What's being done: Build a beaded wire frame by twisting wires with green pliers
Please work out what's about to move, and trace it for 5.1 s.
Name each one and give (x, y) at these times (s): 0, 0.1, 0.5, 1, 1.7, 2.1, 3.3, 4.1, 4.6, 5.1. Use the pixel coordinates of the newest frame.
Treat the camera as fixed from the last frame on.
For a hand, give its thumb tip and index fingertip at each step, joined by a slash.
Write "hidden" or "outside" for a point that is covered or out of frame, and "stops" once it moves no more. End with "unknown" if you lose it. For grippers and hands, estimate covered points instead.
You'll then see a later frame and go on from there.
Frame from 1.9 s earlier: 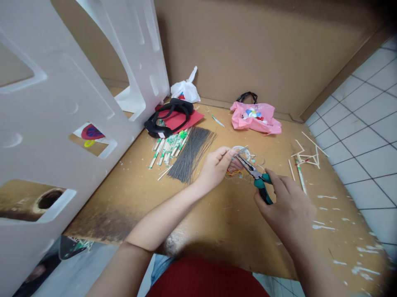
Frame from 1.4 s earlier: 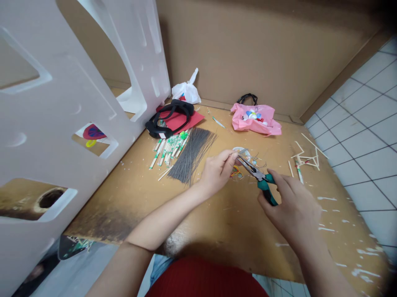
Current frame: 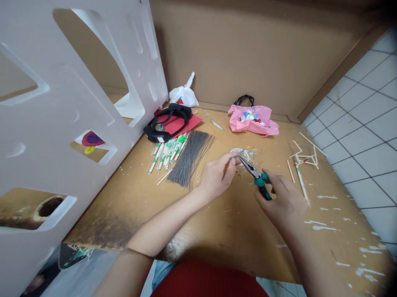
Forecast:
green-handled pliers: (259, 177) (259, 177) (258, 180) (260, 189) (267, 181) (259, 184) (294, 179) stops
beaded wire ring: (243, 160) (244, 160) (236, 162) (237, 161) (236, 164) (234, 167) (239, 161) (248, 167) (249, 167) (246, 162)
left hand: (234, 162)/(239, 158) (234, 162)/(240, 157) (231, 160)/(237, 157) (231, 160)/(238, 154) (228, 149)/(232, 151) (230, 149)/(233, 154) (232, 164)/(233, 154) (232, 170)/(242, 152) (248, 194)/(244, 142) (249, 181)/(243, 146)
right hand: (260, 186)/(262, 171) (261, 186)/(262, 171) (259, 191)/(257, 175) (261, 197)/(260, 181) (264, 189)/(267, 178) (257, 188)/(261, 181) (250, 158)/(243, 149) (242, 183)/(251, 145) (240, 185)/(265, 144) (241, 184)/(260, 143)

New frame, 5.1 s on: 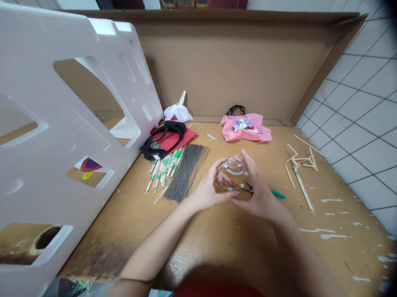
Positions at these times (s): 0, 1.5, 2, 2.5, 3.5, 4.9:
beaded wire ring: (233, 175) (229, 189) (230, 184) (230, 174) (231, 169) (229, 166)
left hand: (238, 194)/(230, 158) (225, 167)/(223, 182) (220, 165)/(221, 178) (219, 163)/(223, 167) (220, 168)/(219, 167) (218, 163)/(218, 166)
right hand: (231, 197)/(243, 155) (238, 169)/(239, 188) (246, 165)/(235, 173) (241, 168)/(238, 165) (237, 171)/(236, 168) (231, 176)/(231, 176)

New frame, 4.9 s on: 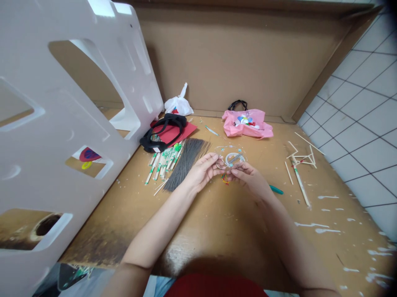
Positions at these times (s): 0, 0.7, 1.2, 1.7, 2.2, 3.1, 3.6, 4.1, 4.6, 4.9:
beaded wire ring: (230, 159) (235, 160) (236, 161) (227, 168) (228, 169) (231, 168) (233, 173) (231, 177) (235, 180) (222, 174)
left hand: (219, 156)/(220, 159) (218, 157)/(222, 156) (220, 162)/(222, 160) (220, 156)/(217, 164) (219, 155)/(218, 165) (221, 158)/(222, 165) (224, 159)/(226, 171) (224, 159)/(227, 172) (232, 167)/(231, 176) (218, 156)/(218, 165)
right hand: (232, 170)/(232, 170) (241, 172)/(242, 166) (242, 174)/(241, 168) (239, 173)/(236, 170) (237, 162)/(233, 169) (244, 157)/(239, 169) (244, 158)/(241, 176) (239, 158)/(237, 176) (246, 160)/(237, 173) (231, 176)/(235, 152)

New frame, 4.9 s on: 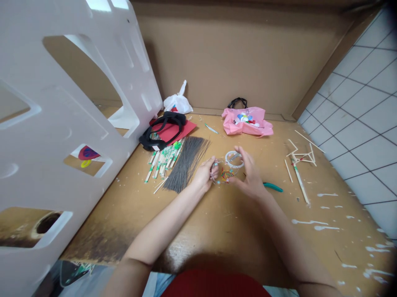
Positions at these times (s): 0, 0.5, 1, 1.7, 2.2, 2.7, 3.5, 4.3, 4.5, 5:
beaded wire ring: (221, 172) (225, 175) (233, 170) (236, 173) (236, 175) (237, 176) (234, 174) (232, 167) (221, 179) (217, 192)
left hand: (218, 154)/(218, 163) (221, 158)/(219, 169) (230, 170)/(228, 149) (236, 195)/(234, 149) (243, 190)/(237, 162) (244, 190)/(240, 166) (242, 189)/(233, 162) (217, 178)/(219, 151) (211, 173)/(215, 153) (207, 185)/(213, 179)
right hand: (231, 174)/(235, 150) (215, 191)/(224, 154) (224, 184)/(237, 147) (225, 190)/(251, 149) (222, 186)/(255, 153) (222, 188)/(252, 155) (222, 187)/(252, 152) (226, 177)/(237, 146) (216, 189)/(222, 161) (234, 194)/(233, 180)

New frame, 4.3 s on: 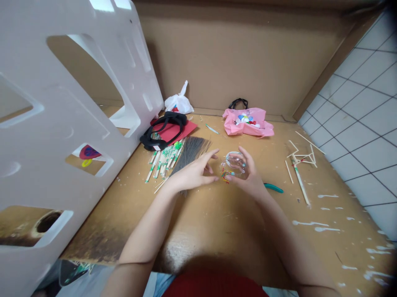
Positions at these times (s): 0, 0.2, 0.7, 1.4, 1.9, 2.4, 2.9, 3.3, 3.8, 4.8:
beaded wire ring: (233, 167) (222, 180) (217, 193) stops
short thin wire piece: hidden hidden hidden hidden hidden hidden hidden (236, 154) (221, 172) (226, 180)
left hand: (218, 179)/(220, 151) (212, 174)/(216, 154) (207, 186)/(213, 179) (200, 180)/(204, 176) (198, 178)/(201, 175) (200, 178)/(201, 175) (201, 179)/(202, 175) (200, 178)/(202, 176) (217, 177)/(219, 174) (220, 183)/(221, 186)
right hand: (227, 177)/(238, 147) (217, 190)/(222, 162) (235, 194)/(234, 180) (245, 171)/(242, 171) (238, 157)/(238, 157) (239, 157)/(238, 157) (240, 157)/(240, 158) (238, 157)/(236, 156) (228, 175)/(225, 178) (230, 184)/(228, 187)

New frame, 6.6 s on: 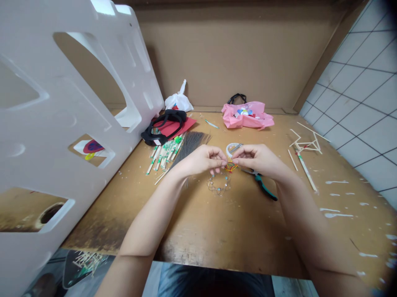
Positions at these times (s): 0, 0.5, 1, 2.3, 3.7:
green-handled pliers: (258, 177) (258, 177) (258, 177) (258, 177) (279, 171)
left hand: (228, 164)/(227, 164) (232, 158)/(228, 159) (232, 156)/(227, 157) (233, 156)/(229, 157) (230, 156)/(224, 157)
right hand: (232, 162)/(234, 161) (233, 160)/(237, 160) (233, 160)/(237, 160) (243, 167)/(241, 155) (276, 190)/(257, 181)

